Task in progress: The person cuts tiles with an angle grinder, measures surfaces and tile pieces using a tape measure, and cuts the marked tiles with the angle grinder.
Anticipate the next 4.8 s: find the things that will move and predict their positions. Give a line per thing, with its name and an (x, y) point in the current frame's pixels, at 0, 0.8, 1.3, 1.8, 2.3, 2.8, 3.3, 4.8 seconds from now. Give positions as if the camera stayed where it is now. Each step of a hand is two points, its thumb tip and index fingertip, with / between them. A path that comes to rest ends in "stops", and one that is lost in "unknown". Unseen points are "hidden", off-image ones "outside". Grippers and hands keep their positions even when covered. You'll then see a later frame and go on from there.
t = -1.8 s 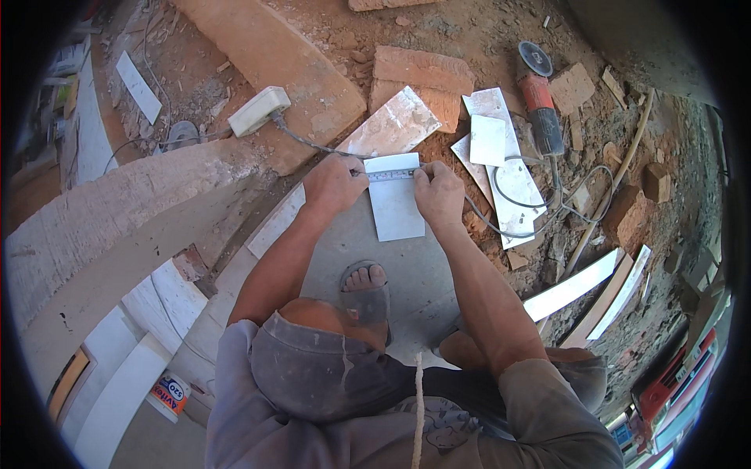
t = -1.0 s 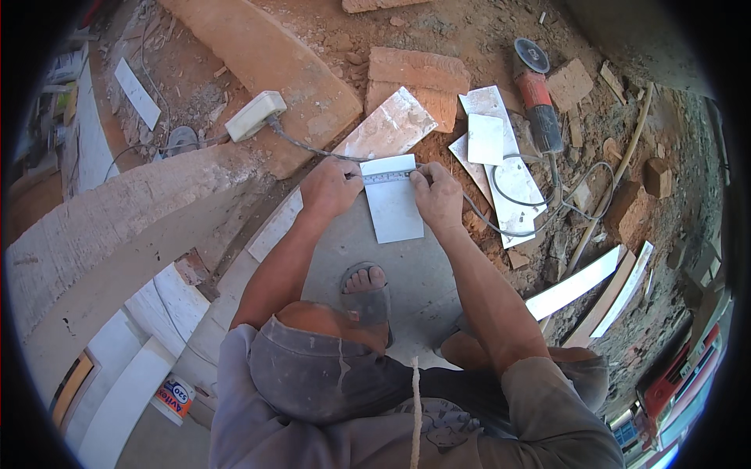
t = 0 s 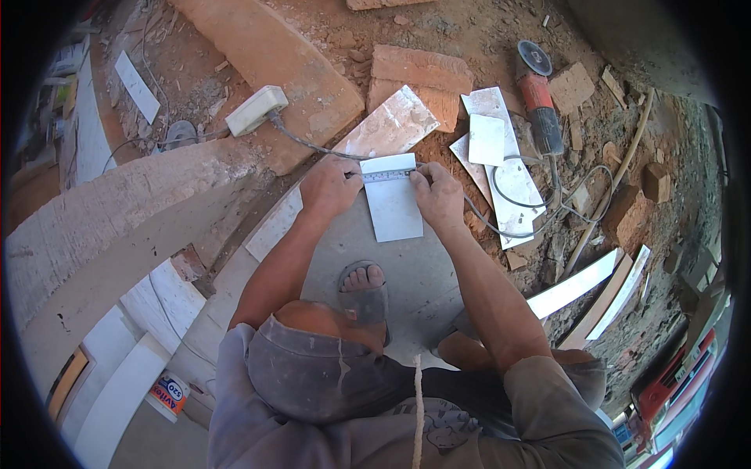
white rectangular tile: (393, 199) (393, 199) (393, 199) (393, 199) (393, 199) (393, 198) (396, 186) (390, 182)
tape measure: (364, 178) (363, 179) (362, 179) (362, 178) (363, 177) (367, 230) (363, 228) (376, 226)
left hand: (356, 178)/(356, 175) (357, 178)/(355, 174) (355, 178)/(356, 174) (357, 178)/(356, 174) (358, 178)/(355, 174) (369, 210)/(370, 212) (369, 209)/(367, 210) (383, 199)/(371, 201)
right hand: (414, 175)/(422, 176) (414, 176)/(421, 174) (415, 177)/(420, 175) (414, 176)/(420, 174) (414, 181)/(420, 178) (414, 177)/(420, 170) (417, 177)/(414, 184) (405, 161)/(412, 163)

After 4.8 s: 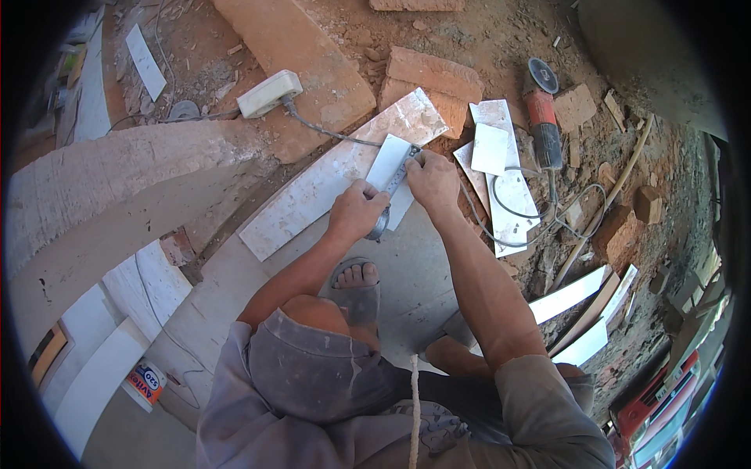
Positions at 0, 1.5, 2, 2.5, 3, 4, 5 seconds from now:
white rectangular tile: (394, 182) (418, 165) (447, 168) (450, 160) (421, 173) (403, 168) (403, 168)
tape measure: (377, 224) (368, 225) (380, 222) (391, 242) (342, 231) (334, 243) (346, 253)
left hand: (386, 197)/(373, 199) (365, 196)/(376, 197) (386, 188)/(395, 187) (407, 212)/(416, 198) (356, 212)/(359, 213) (345, 222)/(343, 220) (362, 209)/(359, 204)
right hand: (412, 162)/(418, 165) (438, 170)/(436, 159) (471, 182)/(466, 169) (469, 178)/(474, 165) (443, 177)/(439, 167) (399, 169)/(410, 158) (390, 172)/(407, 163)

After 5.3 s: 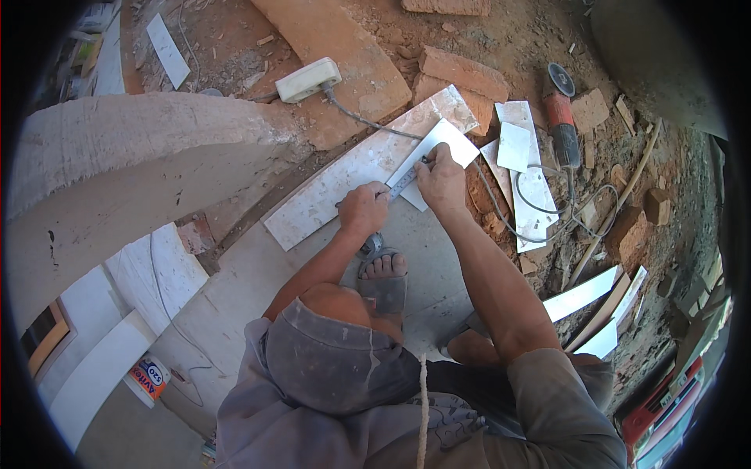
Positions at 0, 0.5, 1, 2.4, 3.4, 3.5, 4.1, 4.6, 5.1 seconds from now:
tape measure: (371, 244) (369, 244) (367, 244) (369, 243) (368, 242) (369, 241) (367, 242) (366, 243) (390, 225)
right hand: (418, 164)/(432, 157) (416, 162)/(429, 156) (413, 161)/(427, 156) (420, 156)/(426, 158) (420, 158)/(428, 160) (418, 155)/(425, 157) (424, 162)/(431, 164) (428, 163)/(435, 165) (427, 147)/(432, 150)

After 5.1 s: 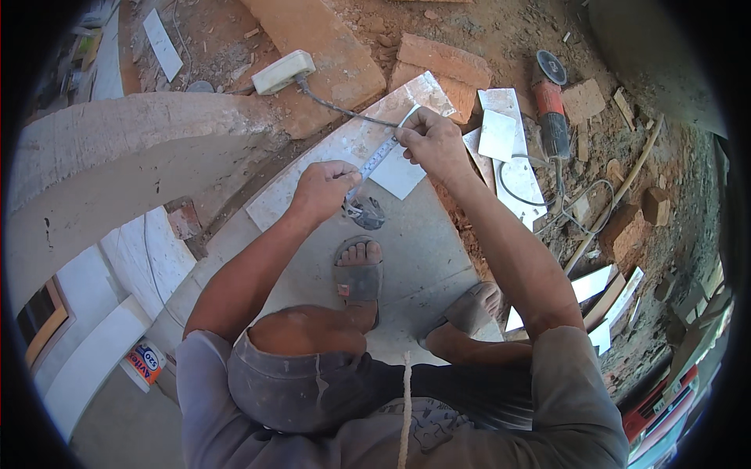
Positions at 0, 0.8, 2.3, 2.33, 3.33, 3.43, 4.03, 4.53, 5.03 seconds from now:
white rectangular tile: (400, 166) (408, 151) (449, 92) (449, 92) (449, 92) (449, 92) (449, 92) (449, 92) (449, 105)
tape measure: (365, 212) (327, 242) (328, 229) stops
red and black angle grinder: (550, 106) (550, 106) (549, 100) (549, 98) (636, 284) (643, 299) (589, 238) (599, 242) (586, 244)
left hand: (356, 176)/(358, 179) (316, 192)/(316, 188) (394, 140)/(370, 118) (407, 131)/(382, 104) (295, 221)/(278, 222) (262, 223)/(252, 219) (486, 251)/(487, 229) (458, 166)/(452, 128) (429, 139)/(416, 88)
right hand: (400, 134)/(407, 137) (432, 133)/(441, 126) (539, 115)/(564, 114) (538, 115)/(562, 112) (629, 296)/(630, 284) (634, 309)/(636, 298) (584, 257)/(582, 235) (585, 258)/(591, 235) (573, 258)/(579, 236)

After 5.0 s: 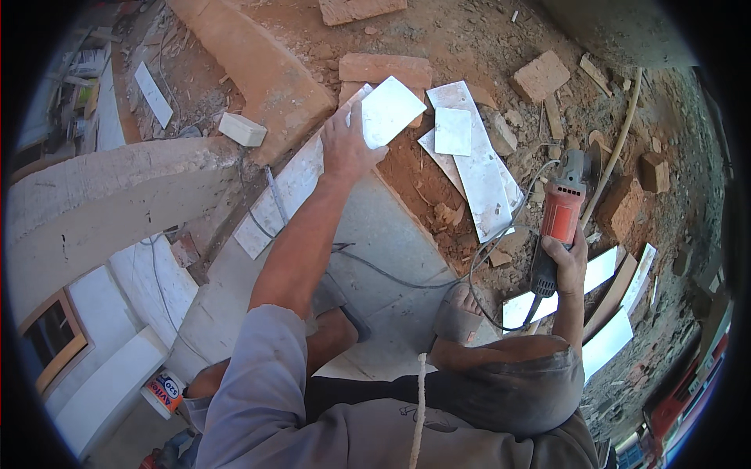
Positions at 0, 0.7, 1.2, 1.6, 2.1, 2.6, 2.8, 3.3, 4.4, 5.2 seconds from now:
white rectangular tile: (386, 113) (402, 195) (398, 200) (403, 196) (404, 203) (404, 203) (404, 203) (404, 203) (404, 203) (422, 198)
red and black angle grinder: (560, 220) (538, 208) (523, 213) (514, 205) (455, 171) (513, 192) (514, 192) (525, 195) (517, 195) (489, 208)
left hand: (380, 150)/(355, 104) (403, 230)/(375, 188) (391, 234)/(367, 195) (397, 232)/(371, 193) (467, 237)/(431, 202) (500, 274)/(491, 237) (514, 273)/(497, 232) (520, 276)/(517, 240) (468, 250)/(430, 207) (409, 239)/(390, 202)
right hand: (547, 238)/(555, 215) (524, 231)/(535, 204) (510, 239)/(520, 211) (501, 233)/(510, 207) (441, 200)/(456, 183) (504, 194)/(499, 188) (534, 201)/(518, 194) (551, 195)/(515, 179) (501, 208)/(505, 194) (477, 229)/(484, 204)

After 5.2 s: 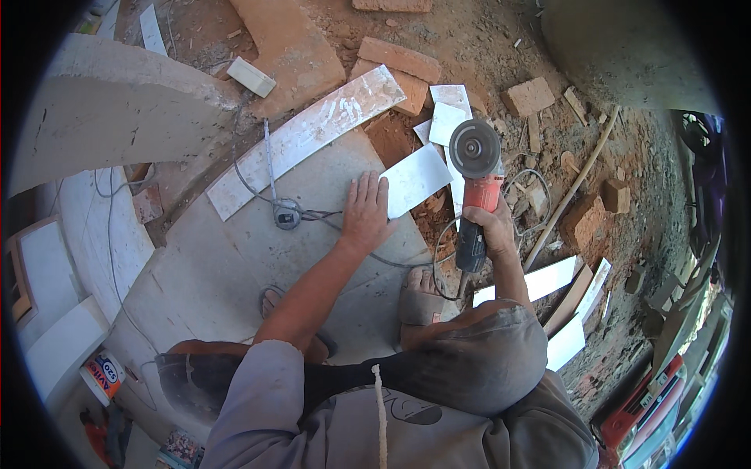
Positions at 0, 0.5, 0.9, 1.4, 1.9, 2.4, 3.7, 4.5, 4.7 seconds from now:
white rectangular tile: (413, 181) (405, 186) stops
red and black angle grinder: (480, 195) (470, 202) (460, 194) (460, 191) (451, 186) (450, 185) (449, 186) (449, 182) (447, 180)
right hand: (469, 211)/(474, 193) (463, 221)/(483, 204) (455, 215)/(476, 196) (452, 213)/(473, 194) (446, 208)/(468, 188) (445, 207)/(467, 188) stops

